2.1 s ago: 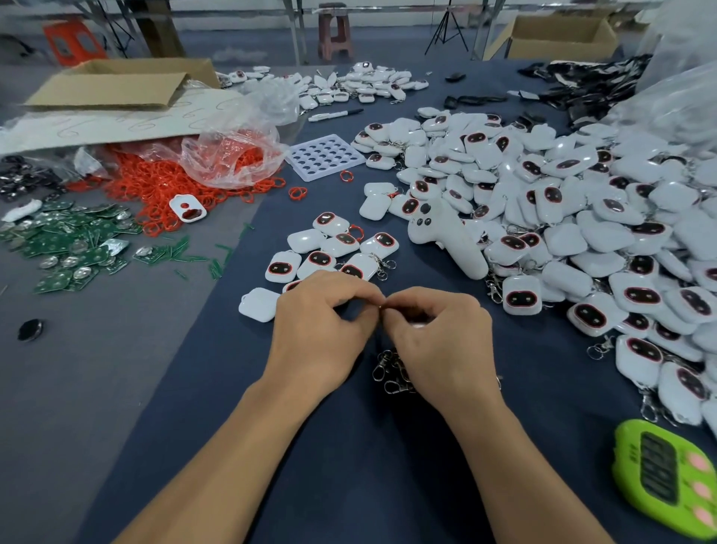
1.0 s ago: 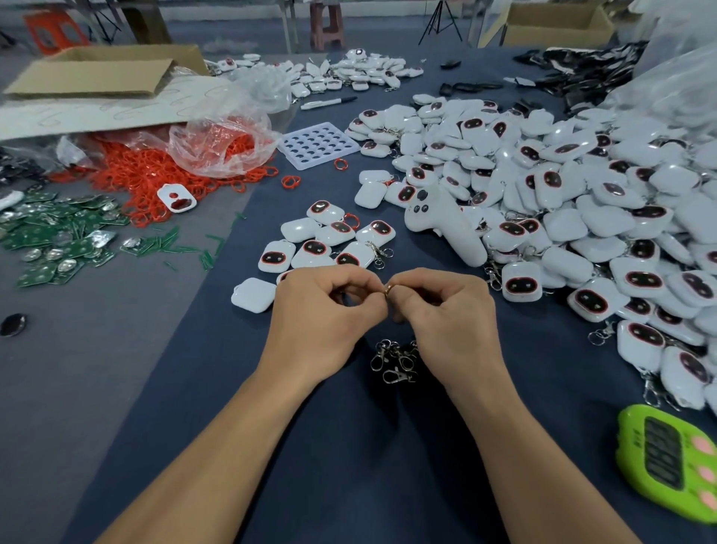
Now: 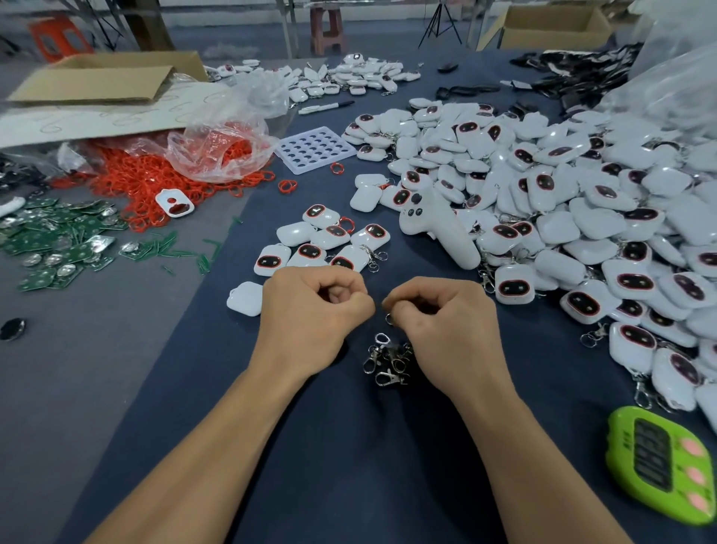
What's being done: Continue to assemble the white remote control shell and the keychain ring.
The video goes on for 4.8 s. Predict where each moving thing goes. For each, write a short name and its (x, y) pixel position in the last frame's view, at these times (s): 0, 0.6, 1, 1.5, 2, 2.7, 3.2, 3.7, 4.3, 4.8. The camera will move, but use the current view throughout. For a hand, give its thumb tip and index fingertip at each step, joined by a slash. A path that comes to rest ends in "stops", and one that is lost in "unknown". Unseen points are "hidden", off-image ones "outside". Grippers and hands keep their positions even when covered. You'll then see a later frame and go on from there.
metal keychain ring with clasp: hidden (386, 348) (380, 327) (380, 297) (377, 300) (373, 295) (383, 297) (376, 296) (383, 311) (376, 324)
left hand: (363, 306)/(365, 305) (388, 348)/(395, 334) (374, 316)/(375, 321) (370, 294)/(375, 296) (377, 312)/(385, 290) (367, 296)/(376, 275) (375, 301)/(390, 285) (372, 297)/(381, 289) (377, 318)/(388, 309) (367, 331)/(376, 329)
right hand: (396, 308)/(379, 301) (399, 305)/(384, 305) (397, 303)/(384, 299) (380, 301)/(372, 307) (385, 302)/(376, 307) (374, 302)/(373, 303) (389, 300)/(384, 303) (381, 305)/(376, 301) (392, 306)/(382, 300) (383, 318)/(374, 314)

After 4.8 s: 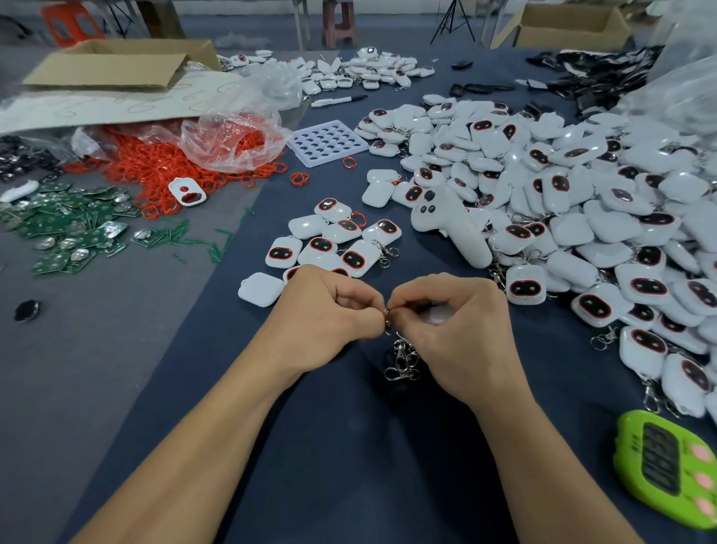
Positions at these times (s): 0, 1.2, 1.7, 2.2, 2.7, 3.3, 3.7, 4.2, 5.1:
white remote shell with red-black buttons: (437, 313) (413, 289) (405, 293) (404, 304) (418, 294) (415, 294) (415, 292) (420, 286) (418, 287)
metal keychain ring with clasp: (388, 319) (378, 311) (383, 313) (387, 305) (392, 296) (393, 295) (390, 293) (397, 283) (393, 289)
left hand: (378, 325)/(387, 323) (379, 318)/(378, 317) (378, 321)/(387, 312) (388, 318)/(378, 321) (385, 295)/(393, 286) (393, 299)/(394, 299) (387, 297)/(373, 322) (391, 284)/(406, 292) (389, 291)/(384, 317)
right hand: (395, 313)/(387, 308) (404, 296)/(391, 280) (402, 289)/(396, 269) (397, 300)/(390, 294) (418, 286)/(414, 278) (415, 285)/(408, 276) (415, 285)/(413, 274) (417, 281)/(414, 269) (419, 281)/(415, 268)

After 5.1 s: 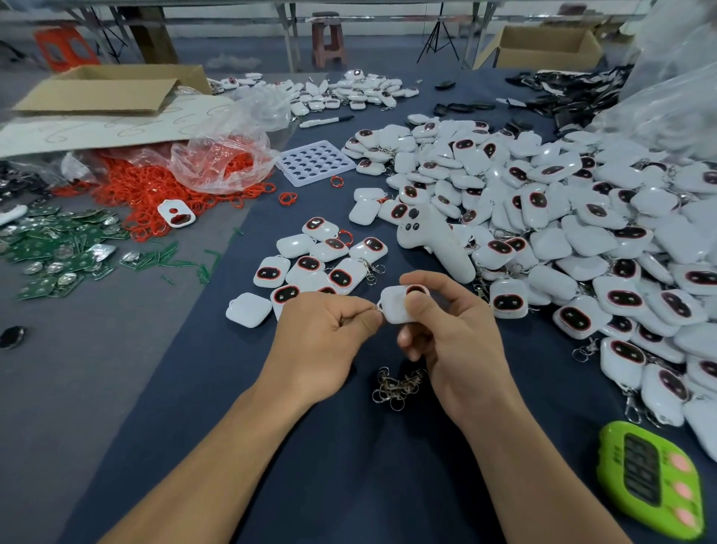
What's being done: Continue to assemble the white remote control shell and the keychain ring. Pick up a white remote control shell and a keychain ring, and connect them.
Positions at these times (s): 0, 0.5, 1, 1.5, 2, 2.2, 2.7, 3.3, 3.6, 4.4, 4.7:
white remote shell with red-black buttons: (403, 304) (407, 300) (398, 306) (427, 273) hidden hidden hidden hidden hidden hidden hidden
white remote shell with red-black buttons: (286, 297) (286, 297) (286, 297) (286, 297) (288, 294) (289, 294) (320, 286) (440, 288) (430, 292) (426, 313) (427, 316)
metal keychain ring with clasp: (379, 307) (382, 301) (370, 306) (391, 282) hidden hidden hidden hidden hidden hidden hidden
metal keychain ring with clasp: hidden hidden hidden hidden hidden hidden hidden (415, 380) (416, 378) (384, 325) (385, 318)
left hand: (375, 309)/(371, 335) (383, 307)/(392, 321) (359, 307)/(347, 332) (290, 284)/(270, 240) (300, 310)/(312, 278) (295, 311)/(312, 266) (339, 289)/(341, 249) (402, 344)/(396, 340) (411, 386)/(413, 376) (380, 312)/(386, 316) (378, 308)/(385, 310)
right hand: (404, 298)/(399, 286) (411, 293)/(402, 280) (401, 303)/(395, 290) (434, 285)/(428, 268) (440, 291)/(434, 262) (435, 295)/(427, 271) (418, 300)/(408, 273) (415, 303)/(424, 290) (414, 309)/(407, 296) (385, 328)/(383, 315) (382, 324)/(383, 320)

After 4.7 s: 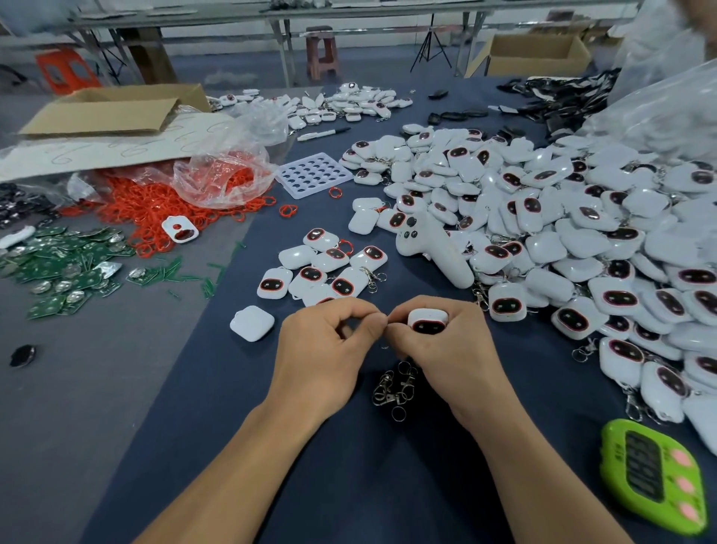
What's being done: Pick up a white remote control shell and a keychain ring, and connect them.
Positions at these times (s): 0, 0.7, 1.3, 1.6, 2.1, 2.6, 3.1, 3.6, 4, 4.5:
white remote shell with red-black buttons: (427, 322) (438, 317) (433, 321) (433, 321) (437, 322) (434, 324) (434, 321) (432, 319) (430, 306) (408, 319)
metal keychain ring with clasp: (387, 325) (389, 329) (386, 331) (383, 327) (392, 333) (390, 340) (386, 337) (382, 334) (372, 330) (383, 340)
left hand: (380, 316)/(387, 318) (387, 326)/(392, 314) (379, 324)/(397, 310) (381, 322)/(389, 313) (385, 332)/(393, 320) (381, 342)/(390, 335) (373, 341)/(385, 342) (372, 338)/(379, 338) (366, 334)/(362, 339) (377, 346)/(398, 335)
right hand: (384, 331)/(385, 327) (391, 318)/(392, 329) (389, 322)/(387, 324) (389, 324)/(384, 320) (395, 321)/(390, 320) (393, 331)/(386, 327) (389, 327)/(383, 329) (387, 323)/(387, 323) (411, 315)/(395, 291) (394, 312)/(400, 304)

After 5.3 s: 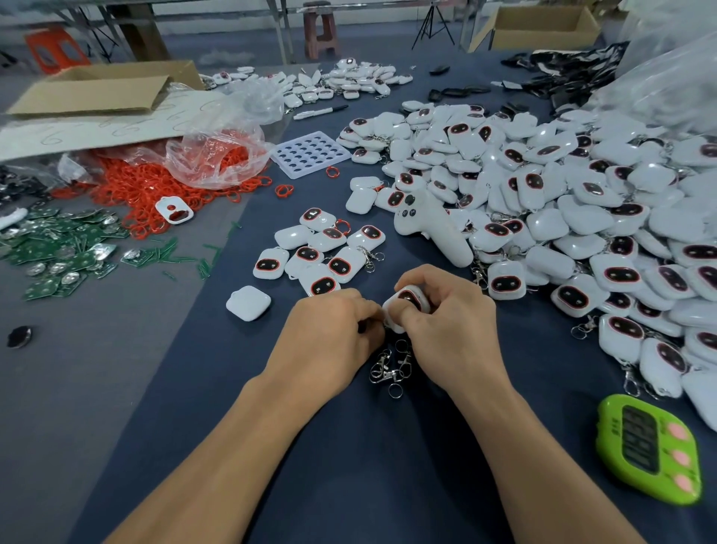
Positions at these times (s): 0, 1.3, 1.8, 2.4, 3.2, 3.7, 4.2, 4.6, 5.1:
white remote shell with red-black buttons: (406, 307) (409, 295) (402, 340) (402, 340) (402, 340) (411, 290) (393, 302) (391, 310) (395, 308)
metal keychain ring with clasp: hidden (387, 330) (372, 293) (380, 316) (367, 306) (367, 312) stops
left hand: (379, 322)/(396, 314) (397, 313)/(394, 306) (374, 306)/(373, 293) (374, 326)/(386, 316) (356, 310)/(366, 309) (363, 318)/(364, 314) (366, 322)/(372, 314) (368, 317)/(371, 318) (362, 313)/(373, 304)
right hand: (395, 305)/(396, 299) (399, 287)/(401, 283) (377, 305)/(381, 297) (387, 308)/(376, 305) (387, 295)/(383, 305) (407, 304)/(413, 267) (388, 297)/(392, 285) (387, 304)/(377, 303) (397, 299)/(384, 291)

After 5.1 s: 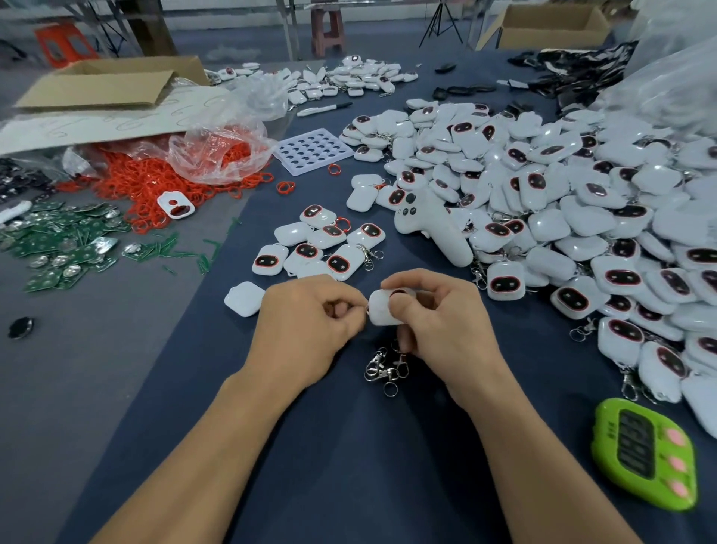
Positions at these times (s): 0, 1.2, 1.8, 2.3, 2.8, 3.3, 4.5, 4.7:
white remote shell with red-black buttons: (391, 306) (404, 296) (406, 292) (406, 296) (406, 289) (406, 294) (388, 289) (617, 210)
white remote shell with red-black buttons: (269, 259) (269, 259) (269, 259) (269, 259) (269, 259) (269, 259) (271, 256) (287, 264)
metal keychain ring with clasp: (366, 311) (377, 296) (379, 300) (376, 298) (376, 306) (376, 296) (361, 308) hidden
left hand: (359, 311)/(370, 302) (370, 296)/(360, 317) (375, 284)/(387, 292) (367, 294)/(347, 319) (377, 291)/(381, 307) (366, 301)/(354, 320) (280, 261)/(291, 252) (283, 247)/(300, 242)
right hand: (395, 298)/(382, 290) (407, 291)/(398, 283) (410, 286)/(398, 277) (407, 289)/(397, 280) (410, 285)/(394, 275) (407, 285)/(395, 276) (391, 298)/(391, 282) (460, 267)/(440, 216)

